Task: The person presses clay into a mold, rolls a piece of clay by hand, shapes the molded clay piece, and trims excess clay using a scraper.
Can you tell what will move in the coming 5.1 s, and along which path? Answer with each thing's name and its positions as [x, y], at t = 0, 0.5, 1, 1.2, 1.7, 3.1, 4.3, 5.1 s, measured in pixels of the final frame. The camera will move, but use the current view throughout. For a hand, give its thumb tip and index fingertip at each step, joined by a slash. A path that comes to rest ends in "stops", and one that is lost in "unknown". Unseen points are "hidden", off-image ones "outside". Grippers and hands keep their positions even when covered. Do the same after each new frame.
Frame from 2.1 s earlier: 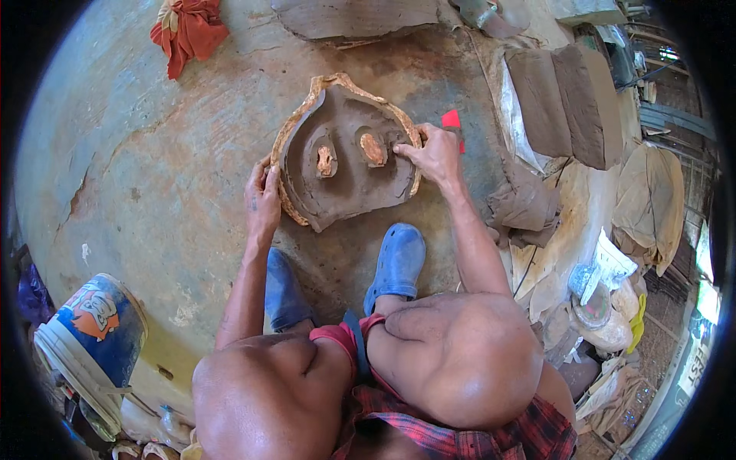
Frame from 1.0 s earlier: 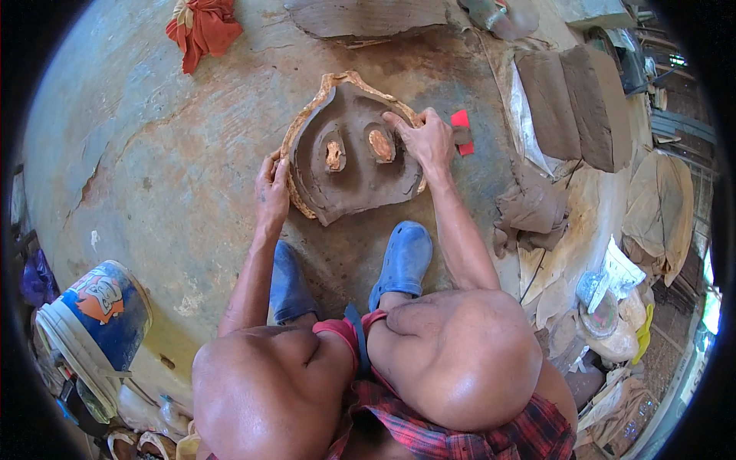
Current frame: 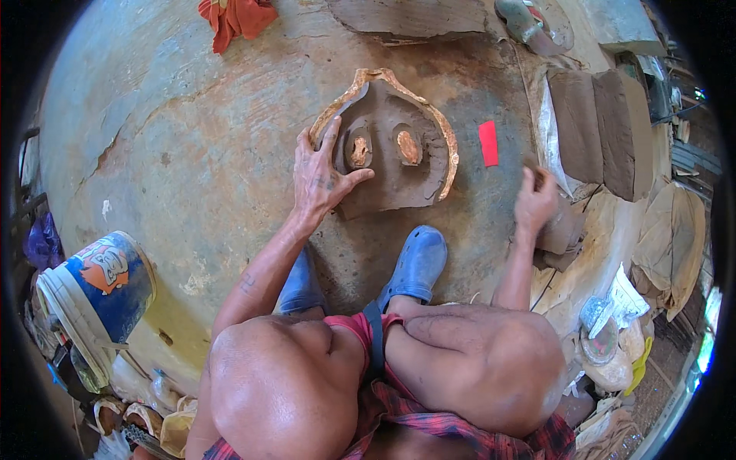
clay-lined plaster mold: [383, 144] [389, 141] [386, 128] [384, 138] [378, 138] [383, 142] stops
hand-sized piece of clay: [531, 170] [476, 177] [372, 196] [313, 132] [288, 146] hidden [430, 155] [430, 155]
left hand: [370, 176]/[334, 117] [368, 142]/[352, 69] [372, 164]/[391, 184] [296, 119]/[320, 123] [271, 137]/[296, 135] [255, 141]/[254, 121] [242, 130]/[318, 25] [276, 84]/[342, 57]
right hand: [528, 169]/[539, 167] [558, 218]/[570, 208] [381, 205]/[383, 168] [383, 135]/[405, 95] [365, 149]/[396, 104] [454, 126]/[455, 121] [329, 229]/[350, 56] [344, 123]/[376, 76]

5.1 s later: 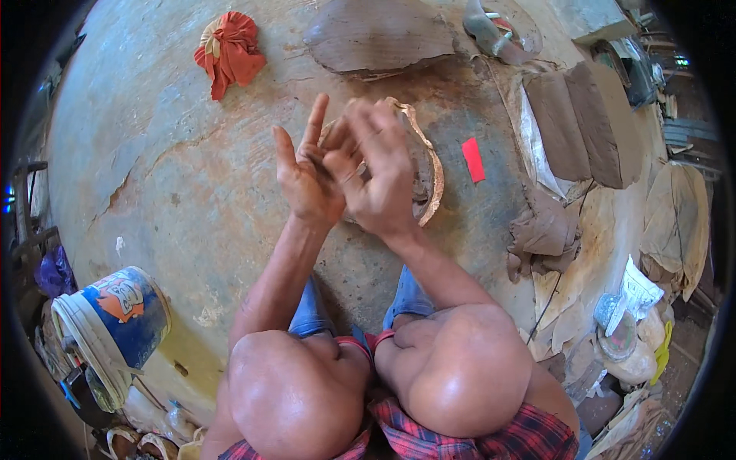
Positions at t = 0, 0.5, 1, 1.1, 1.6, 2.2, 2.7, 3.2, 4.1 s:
clay-lined plaster mold: [414, 161] [373, 167] [374, 168] [379, 166] [384, 170] stops
small thin clay coil: [321, 167] [386, 137] [367, 144] [371, 144] [368, 154] [382, 168] [391, 193] [387, 197] hidden
left hand: [271, 128]/[326, 98] [305, 158]/[311, 161] [306, 178]/[313, 184] [312, 186]/[321, 190] [327, 212]/[337, 207] [344, 221]/[351, 218] stops
right hand: [331, 157]/[354, 113] [398, 140]/[391, 128] [382, 155]/[372, 142] [385, 152]/[375, 137] [383, 173]/[379, 165] [393, 197]/[390, 175] [392, 207]/[393, 183] [405, 206]/[406, 181] [375, 211]/[365, 158]

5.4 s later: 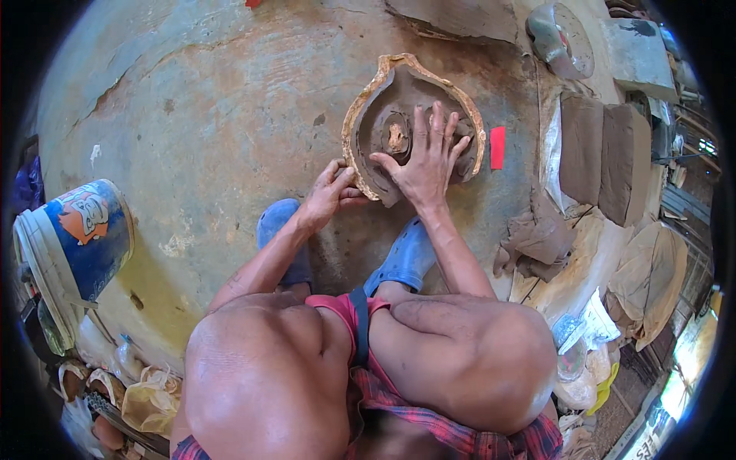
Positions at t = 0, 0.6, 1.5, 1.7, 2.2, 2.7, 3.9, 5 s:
hand-sized piece of clay: [465, 130] [465, 130] [465, 130] [465, 130] [465, 130] [465, 130] [459, 133] [329, 173]
left hand: [350, 166]/[358, 164] [342, 166]/[350, 163] [346, 165]/[353, 163] [345, 165]/[353, 162] [346, 167]/[353, 163] [346, 167]/[353, 162] [343, 156]/[338, 145] [349, 168]/[349, 179]
right hand: [375, 159]/[421, 107] [386, 169]/[431, 106] [415, 170]/[413, 129] [415, 162]/[410, 125] [411, 134]/[396, 101] [418, 160]/[411, 118] [461, 146]/[465, 127] [378, 160]/[384, 144]

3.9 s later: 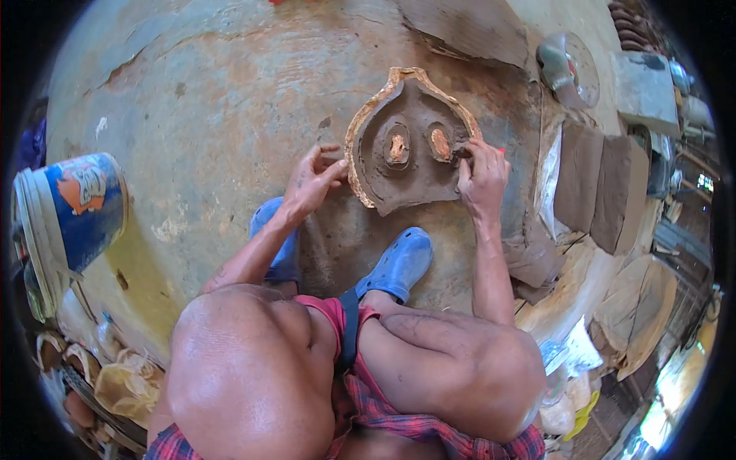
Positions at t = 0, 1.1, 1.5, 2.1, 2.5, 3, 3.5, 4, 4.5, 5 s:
hand-sized piece of clay: [462, 152] [334, 177] [341, 175] [345, 177] [345, 177] [348, 174] [346, 174] [338, 172] stops
left hand: [347, 162]/[343, 151] [352, 174]/[351, 185] [360, 177]/[356, 187] [364, 178]/[356, 190] [363, 177]/[358, 189] [365, 177]/[358, 189] [365, 178]/[358, 188] [358, 175]/[360, 181] [352, 170]/[355, 177] [350, 169]/[356, 171]
right hand: [463, 165]/[469, 146] [381, 169]/[388, 154] [383, 155]/[402, 146] [396, 131]/[422, 125] [400, 121]/[418, 127] [413, 117]/[423, 117] [393, 171]/[391, 136] [413, 191]/[391, 168] [385, 176]/[422, 125] [399, 188]/[416, 115]

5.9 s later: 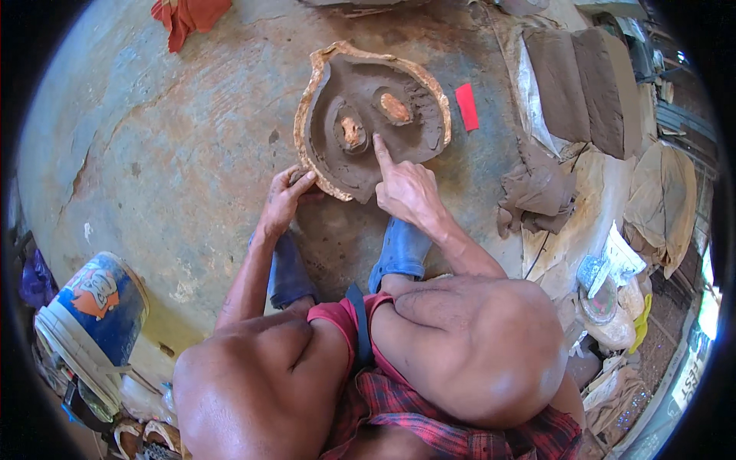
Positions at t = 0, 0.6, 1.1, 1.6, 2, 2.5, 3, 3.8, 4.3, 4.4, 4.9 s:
hand-sized piece of clay: [298, 177] [276, 167] [277, 153] [280, 128] [265, 153] [273, 150] [246, 145] [365, 91] [382, 95] [385, 96] [404, 101]
left hand: [315, 169]/[323, 171] [287, 160]/[290, 158] [294, 152]/[289, 149] [294, 131]/[286, 131] [288, 145]/[289, 144] [287, 145]/[286, 143] [239, 125]/[260, 128] [268, 68]/[382, 11] [168, 183]/outside [182, 213]/outside [262, 74]/outside
right hand: [391, 187]/[389, 130] [568, 186]/[575, 193] [559, 165]/[565, 172] [557, 162]/[571, 179] [596, 180]/[602, 178] [561, 192]/[571, 191] [612, 187]/[615, 189] [321, 131]/outside [245, 197]/outside [253, 160]/outside [331, 84]/outside

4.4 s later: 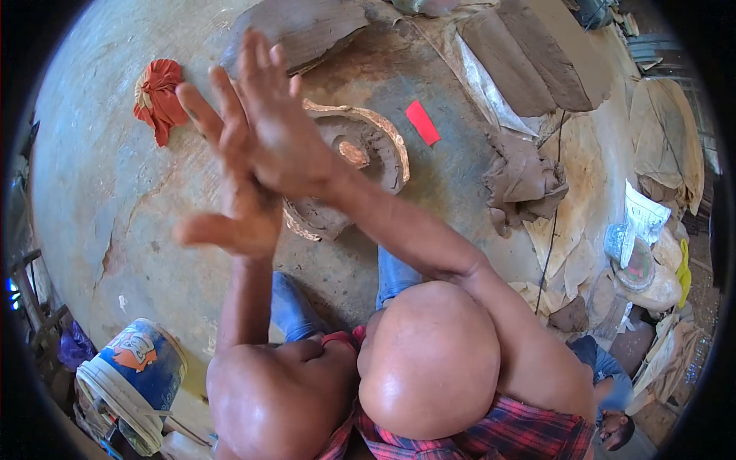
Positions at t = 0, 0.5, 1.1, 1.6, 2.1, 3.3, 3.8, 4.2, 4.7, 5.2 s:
hand-sized piece of clay: [283, 155] [291, 154] [263, 153] [261, 147] [248, 161] [364, 185] [352, 184] [345, 180] [333, 172] [323, 163]
left hand: [161, 265]/[189, 95] [186, 178]/[253, 80] [202, 161]/[266, 90] [206, 162]/[249, 90] [194, 157]/[240, 107] [364, 208]/[350, 197] [342, 206]/[335, 193] [330, 195]/[322, 184] [320, 182]/[312, 168] [311, 167]/[306, 152]
right hand: [193, 229]/[206, 77] [237, 164]/[255, 66] [265, 130]/[288, 62] [250, 165]/[288, 75] [311, 130]/[325, 93] [383, 170]/[380, 158] [379, 177]/[378, 160] [381, 174]/[354, 128] [363, 173]/[344, 120] [355, 172]/[349, 121]

